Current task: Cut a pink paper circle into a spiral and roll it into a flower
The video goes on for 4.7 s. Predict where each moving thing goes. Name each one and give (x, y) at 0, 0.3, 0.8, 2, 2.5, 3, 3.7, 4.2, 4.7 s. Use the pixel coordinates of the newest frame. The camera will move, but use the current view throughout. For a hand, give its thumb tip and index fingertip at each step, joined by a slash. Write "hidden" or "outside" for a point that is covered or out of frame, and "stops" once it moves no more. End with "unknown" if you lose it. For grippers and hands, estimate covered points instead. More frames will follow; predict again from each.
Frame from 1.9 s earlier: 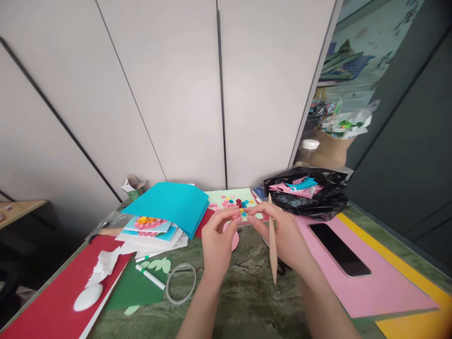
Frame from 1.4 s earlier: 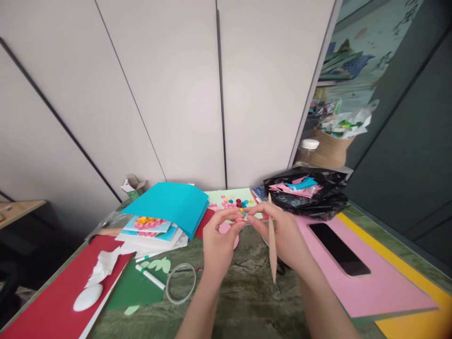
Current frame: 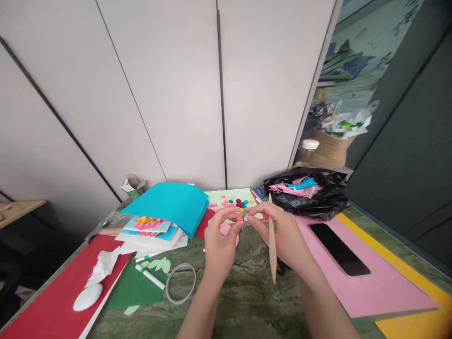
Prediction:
small rolled pink paper flower: (241, 218) (241, 219) (242, 217) (227, 205) hidden hidden hidden hidden hidden
pointed wooden stick: (273, 244) (272, 244) (271, 243) (318, 239) (337, 260) (279, 270) (271, 267) (276, 253) (270, 237)
pink paper circle: (229, 233) (229, 233) (229, 233) (229, 233) (229, 233) (229, 233) (220, 230) (228, 240) (228, 241)
left hand: (241, 220)/(239, 211) (241, 221)/(239, 213) (245, 220)/(239, 213) (231, 206)/(229, 204) (215, 239)/(213, 233) (215, 241)/(205, 232) (216, 240)/(214, 239) (222, 250)/(217, 244) (224, 252)/(219, 246)
right hand: (250, 217)/(248, 218) (250, 217)/(248, 217) (249, 217)/(248, 219) (286, 208)/(286, 207) (298, 216)/(292, 209) (270, 251)/(268, 251) (267, 256)/(263, 251) (283, 249)/(281, 239) (281, 243)/(281, 228)

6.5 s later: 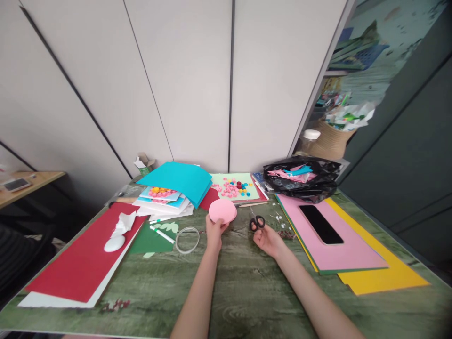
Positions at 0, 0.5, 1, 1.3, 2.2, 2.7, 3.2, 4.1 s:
pink paper circle: (222, 211) (233, 211) (241, 214) (230, 209) (221, 208) stops
black-handled scissors: (255, 220) (254, 218) (258, 216) (260, 216) (242, 229) stops
left hand: (224, 220)/(216, 212) (234, 221)/(223, 207) (241, 225)/(230, 209) (233, 219)/(220, 208) (226, 214)/(218, 208) (229, 216)/(221, 209) stops
right hand: (256, 220)/(254, 224) (253, 221)/(249, 220) (254, 222)/(256, 219) (253, 223)/(255, 222) (242, 233)/(241, 239) stops

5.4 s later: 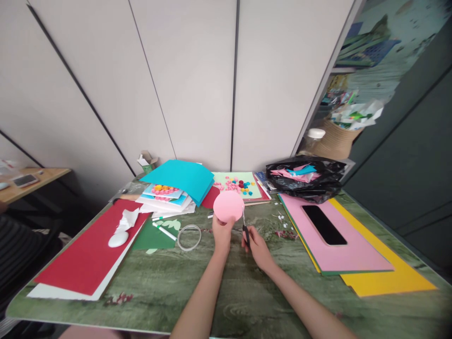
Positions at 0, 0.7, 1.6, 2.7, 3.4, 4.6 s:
left hand: (234, 217)/(223, 207) (233, 218)/(224, 207) (232, 219)/(223, 208) (230, 221)/(223, 208) (226, 220)/(221, 211) (224, 221)/(222, 213)

